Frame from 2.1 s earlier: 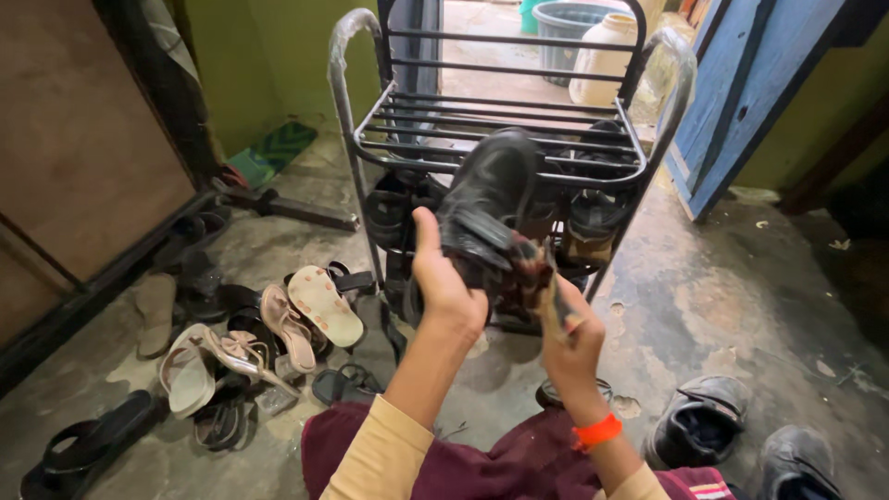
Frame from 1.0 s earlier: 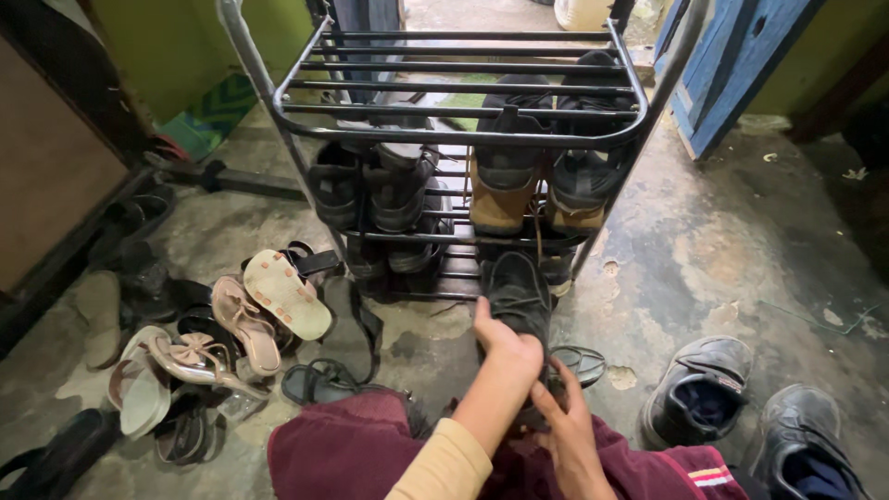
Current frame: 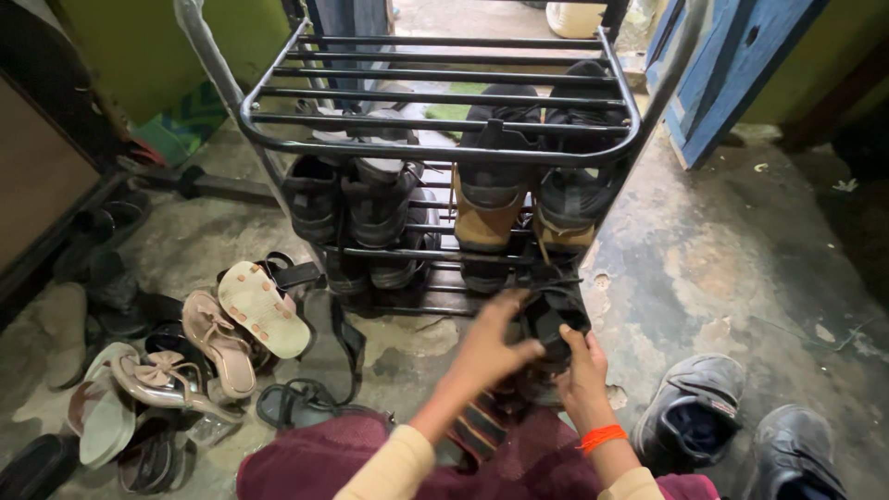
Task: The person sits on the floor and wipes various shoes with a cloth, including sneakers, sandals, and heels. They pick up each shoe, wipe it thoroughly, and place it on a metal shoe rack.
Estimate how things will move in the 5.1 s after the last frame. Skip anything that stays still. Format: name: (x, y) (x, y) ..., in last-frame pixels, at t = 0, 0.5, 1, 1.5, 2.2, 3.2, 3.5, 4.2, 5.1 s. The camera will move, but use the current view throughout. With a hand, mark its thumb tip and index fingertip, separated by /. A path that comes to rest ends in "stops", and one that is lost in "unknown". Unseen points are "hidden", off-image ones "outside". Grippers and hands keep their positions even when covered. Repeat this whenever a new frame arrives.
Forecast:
black leather shoe: (553, 314) (559, 279) stops
dark striped cloth: (479, 428) (505, 388) (526, 354) (378, 396) (344, 390) (389, 421) (399, 419) (379, 333) outside
beige heeled sandal with bow: (218, 342) (218, 342) (218, 342) (218, 342) (218, 342) (207, 340) (207, 319) (251, 352) (318, 355)
left hand: (538, 350)/(522, 291) (532, 335)/(525, 275) (495, 367)/(487, 320) (371, 351)/(383, 359) (329, 375)/(315, 354) (227, 314)/(208, 329) (184, 328)/(200, 321) (247, 349)/(288, 341) (401, 445)/(406, 408)
right hand: (565, 326)/(566, 313) (569, 269)/(577, 263) (578, 320)/(563, 325) (384, 353)/(375, 350) (355, 361)/(356, 372) (394, 455)/(394, 395) (407, 438)/(407, 395) (384, 303)/(399, 288) (271, 460)/(275, 423)

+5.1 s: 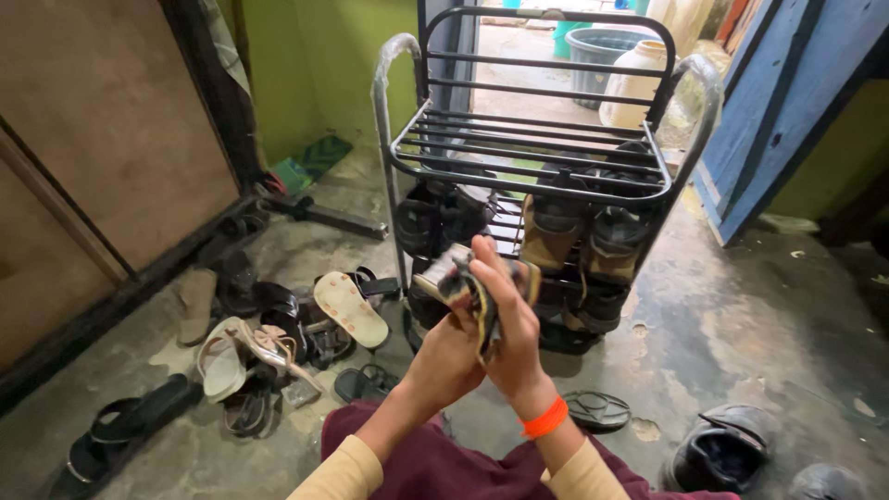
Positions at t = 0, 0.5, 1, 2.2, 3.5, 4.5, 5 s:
dark striped cloth: (486, 299) (576, 291) (536, 376) (486, 344) (422, 363) (342, 370) (414, 326)
beige heeled sandal with bow: (456, 275) (472, 282) (483, 287) (496, 238) (497, 218) stops
beige heeled sandal with bow: (272, 354) (272, 354) (272, 354) (272, 354) (272, 354) (283, 349) (364, 304)
left hand: (492, 349)/(500, 322) (507, 314)/(504, 294) (441, 291)/(457, 303) (491, 268)/(483, 247) (369, 340)/(366, 336) (300, 361)/(281, 371) (349, 319)/(349, 329)
right hand: (452, 296)/(473, 261) (578, 299)/(604, 273) (518, 381)/(525, 349) (501, 272)/(491, 279) (406, 323)/(406, 332) (337, 375)/(339, 353) (426, 318)/(429, 301)

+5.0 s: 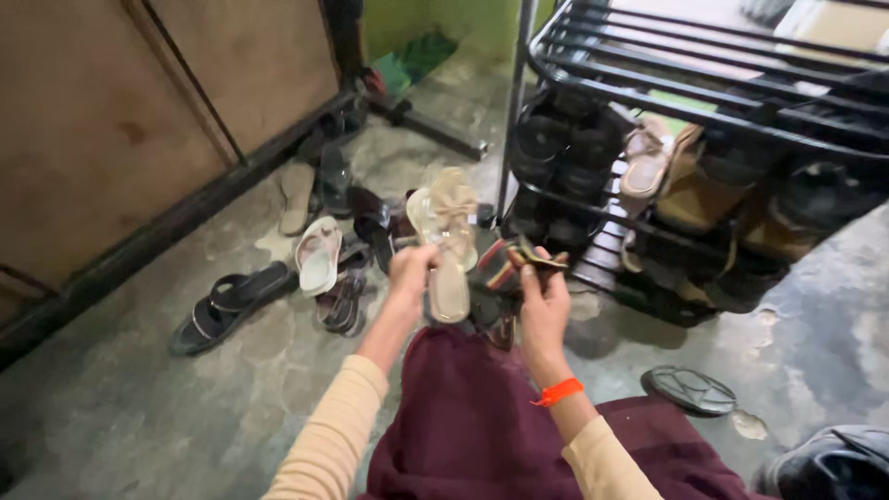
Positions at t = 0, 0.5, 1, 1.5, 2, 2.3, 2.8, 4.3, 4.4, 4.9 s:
dark striped cloth: (511, 275) (711, 262) (743, 239) (704, 300) (674, 295) (688, 257) (694, 359) (662, 406) (660, 401) (682, 251)
beige heeled sandal with bow: (450, 239) (631, 239) (671, 303) (667, 271) (652, 269) (641, 253) (627, 241) (641, 245) (649, 246) (630, 194)
left hand: (435, 254)/(433, 264) (626, 218)/(653, 229) (681, 248)/(684, 253) (678, 331)/(657, 241) (663, 327)/(645, 238) (652, 314)/(632, 226) (624, 271)/(613, 210) (592, 193)/(644, 200) (599, 189)/(653, 199) (630, 227)/(610, 197)
right hand: (527, 269)/(532, 249) (750, 260)/(765, 230) (771, 248)/(791, 212) (742, 261)/(758, 237) (699, 277)/(710, 247) (717, 279)/(723, 251) (735, 277)/(742, 257) (627, 350)/(653, 299) (636, 340)/(666, 297) (617, 248)/(663, 233)

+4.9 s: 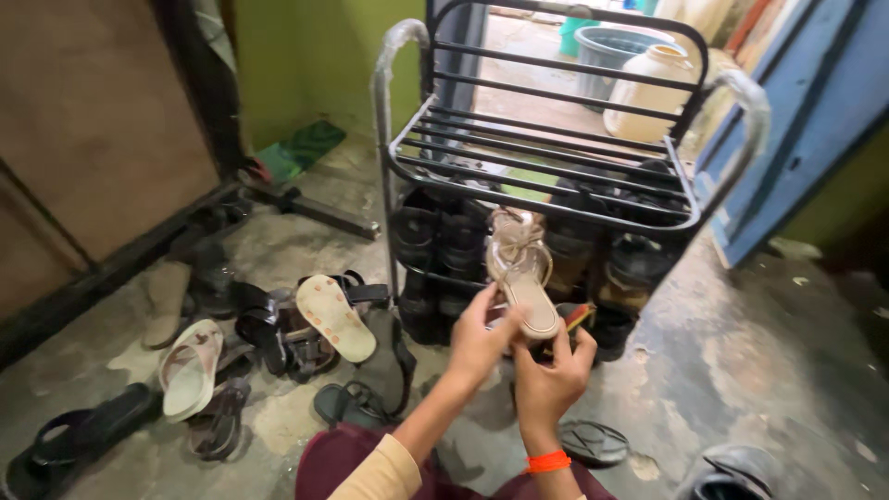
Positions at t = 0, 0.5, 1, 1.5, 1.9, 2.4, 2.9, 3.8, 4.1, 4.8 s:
dark striped cloth: (571, 326) (545, 272) (538, 278) (419, 355) (420, 383) (413, 381) (385, 375) (518, 377) (640, 361) (589, 359)
beige heeled sandal with bow: (522, 275) (514, 235) (519, 224) stops
glossy black heeled sandal: (260, 326) (260, 326) (260, 326) (260, 326) (260, 326) (274, 312) (269, 317) (561, 357) (561, 383) (554, 395)
left hand: (524, 307)/(507, 278) (524, 267)/(512, 232) (519, 248)/(496, 223) (403, 324)/(428, 336) (418, 370)/(430, 381) (317, 346)/(305, 352) (299, 341)/(292, 361) (475, 423)/(477, 376) (492, 430)/(490, 377) (510, 434)/(501, 388)
right hand: (516, 328)/(553, 311) (514, 272)/(536, 257) (516, 284)/(534, 265) (411, 366)/(415, 338) (409, 401)/(412, 352) (403, 390)/(411, 365) (377, 385)/(383, 351) (518, 392)/(506, 358) (630, 350)/(635, 328) (592, 371)/(597, 354)

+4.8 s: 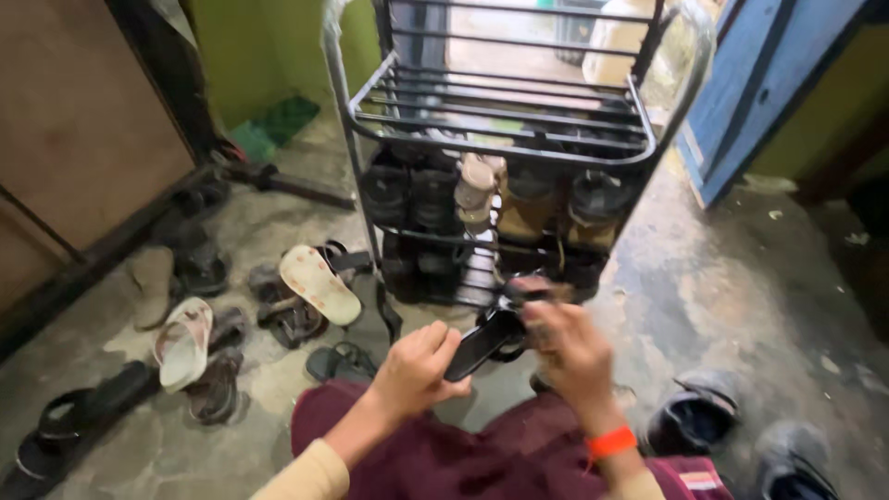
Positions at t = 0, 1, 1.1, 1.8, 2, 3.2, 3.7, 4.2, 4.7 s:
dark striped cloth: (539, 306) (526, 305) (517, 332) (567, 277) (558, 313) (604, 269) (566, 264) (538, 383) (527, 394)
glossy black heeled sandal: (493, 337) (503, 325) (501, 323) (504, 319) (499, 314) (504, 280) (514, 304) (465, 313) (482, 274)
left hand: (468, 382)/(456, 340) (508, 382)/(488, 332) (504, 377)/(491, 333) (491, 357)/(470, 323) (480, 330)/(459, 320) (462, 345)/(456, 305) (474, 356)/(478, 349) (461, 346)/(453, 335) (499, 302)/(491, 285)
right hand: (543, 317)/(544, 300) (518, 315)/(527, 303) (505, 343)/(509, 326) (578, 267)/(584, 257) (554, 319)/(555, 301) (598, 280)/(596, 260) (569, 278)/(568, 264) (539, 380)/(543, 362) (527, 389)/(531, 376)

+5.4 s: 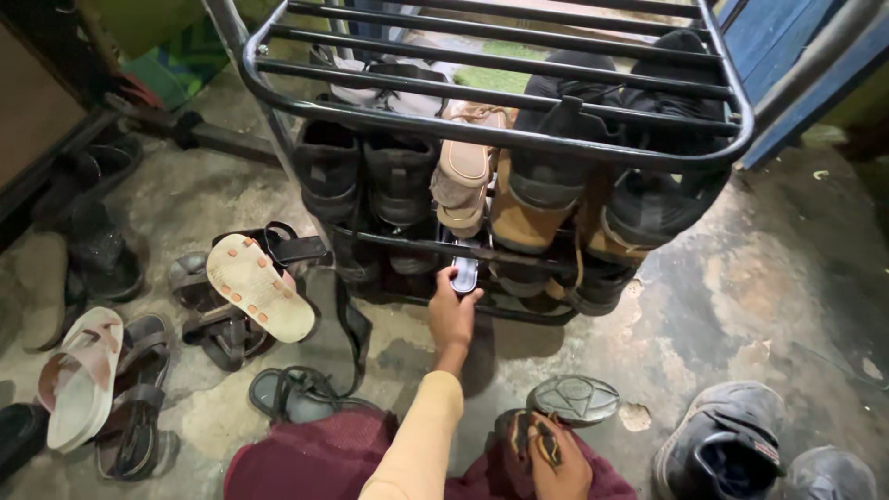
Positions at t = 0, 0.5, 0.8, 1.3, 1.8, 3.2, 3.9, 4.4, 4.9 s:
dark striped cloth: (535, 440) (525, 430) (439, 421) (299, 328) (338, 331) (544, 420) (530, 365) (527, 451) (581, 419)
glossy black heeled sandal: (289, 247) (289, 247) (289, 247) (289, 247) (300, 240) (471, 362) (494, 329) (503, 369) (520, 316)
left hand: (479, 292)/(455, 274) (442, 308)/(432, 304) (313, 340)/(318, 348) (272, 258)/(255, 248) (267, 231)/(266, 222) (462, 392)/(447, 382) (487, 332)/(492, 337) (485, 360)/(523, 382) (472, 328)/(519, 335)
right hand: (531, 434)/(539, 417) (522, 425)/(528, 408) (438, 417)/(443, 394) (300, 342)/(302, 311) (336, 339)/(338, 314) (547, 426)/(557, 398) (530, 369)/(554, 339) (523, 447)/(541, 405) (559, 406)/(610, 386)

